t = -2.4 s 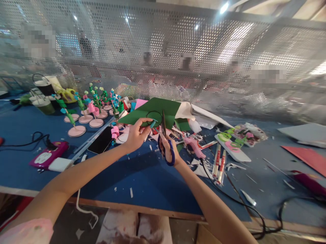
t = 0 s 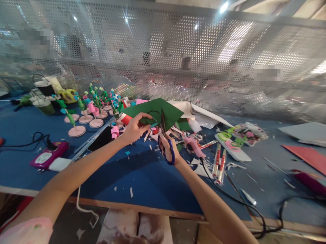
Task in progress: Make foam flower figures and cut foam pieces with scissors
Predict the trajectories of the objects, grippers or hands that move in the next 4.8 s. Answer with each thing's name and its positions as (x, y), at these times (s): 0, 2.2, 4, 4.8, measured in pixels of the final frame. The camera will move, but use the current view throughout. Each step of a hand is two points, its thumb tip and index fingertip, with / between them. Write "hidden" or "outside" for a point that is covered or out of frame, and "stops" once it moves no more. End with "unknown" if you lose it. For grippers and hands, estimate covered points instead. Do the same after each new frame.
dark green foam sheet: (155, 110) (153, 112) (153, 113) (149, 112)
left hand: (153, 126)/(151, 119) (154, 128)/(150, 120) (147, 126)/(148, 121) (141, 125)/(143, 120)

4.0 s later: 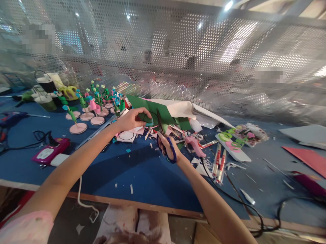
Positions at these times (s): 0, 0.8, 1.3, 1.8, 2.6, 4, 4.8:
left hand: (149, 125)/(149, 119) (142, 124)/(145, 118) (144, 124)/(146, 117) (148, 127)/(149, 118) (148, 127)/(150, 118) (153, 120)/(145, 103) (152, 124)/(146, 106)

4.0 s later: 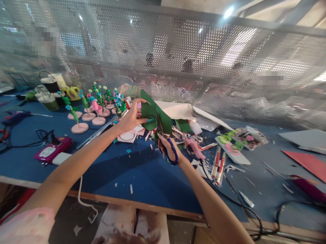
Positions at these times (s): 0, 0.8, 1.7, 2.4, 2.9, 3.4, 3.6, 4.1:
left hand: (154, 121)/(146, 105) (152, 125)/(147, 107) (149, 125)/(151, 106) (149, 127)/(152, 107) stops

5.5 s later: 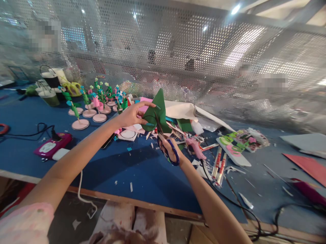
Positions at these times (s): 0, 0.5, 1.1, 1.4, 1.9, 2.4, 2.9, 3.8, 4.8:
dark green foam sheet: (157, 113) (157, 113) (156, 114) (157, 115) (156, 116) (156, 119) (159, 114) (156, 120) (155, 121)
left hand: (150, 125)/(156, 107) (150, 126)/(156, 108) (148, 128)/(157, 112) (147, 127)/(156, 113) (146, 127)/(157, 115) (147, 130)/(158, 117) (154, 122)/(157, 110) (146, 129)/(156, 118) (145, 131)/(155, 120)
right hand: (160, 138)/(158, 145) (161, 138)/(159, 146) (159, 139)/(159, 147) (158, 140)/(160, 147) (158, 141)/(159, 148) (158, 141)/(158, 150) (163, 136)/(160, 147) (161, 140)/(162, 152) (160, 139)/(162, 151)

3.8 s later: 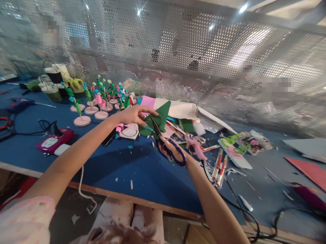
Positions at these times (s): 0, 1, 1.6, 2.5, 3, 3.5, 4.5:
dark green foam sheet: (158, 119) (157, 120) (156, 123) (154, 126) (153, 129) (152, 125) (158, 114)
left hand: (148, 128)/(158, 117) (146, 130)/(157, 119) (144, 132)/(157, 123) (143, 135)/(156, 126) (141, 136)/(156, 128) (147, 131)/(160, 115) (159, 117)/(152, 116)

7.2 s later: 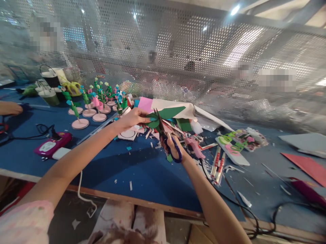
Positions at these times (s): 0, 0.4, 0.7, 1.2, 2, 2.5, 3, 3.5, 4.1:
dark green foam sheet: (163, 115) (164, 117) (164, 114) (163, 113) (157, 111) (167, 120) (162, 115) stops

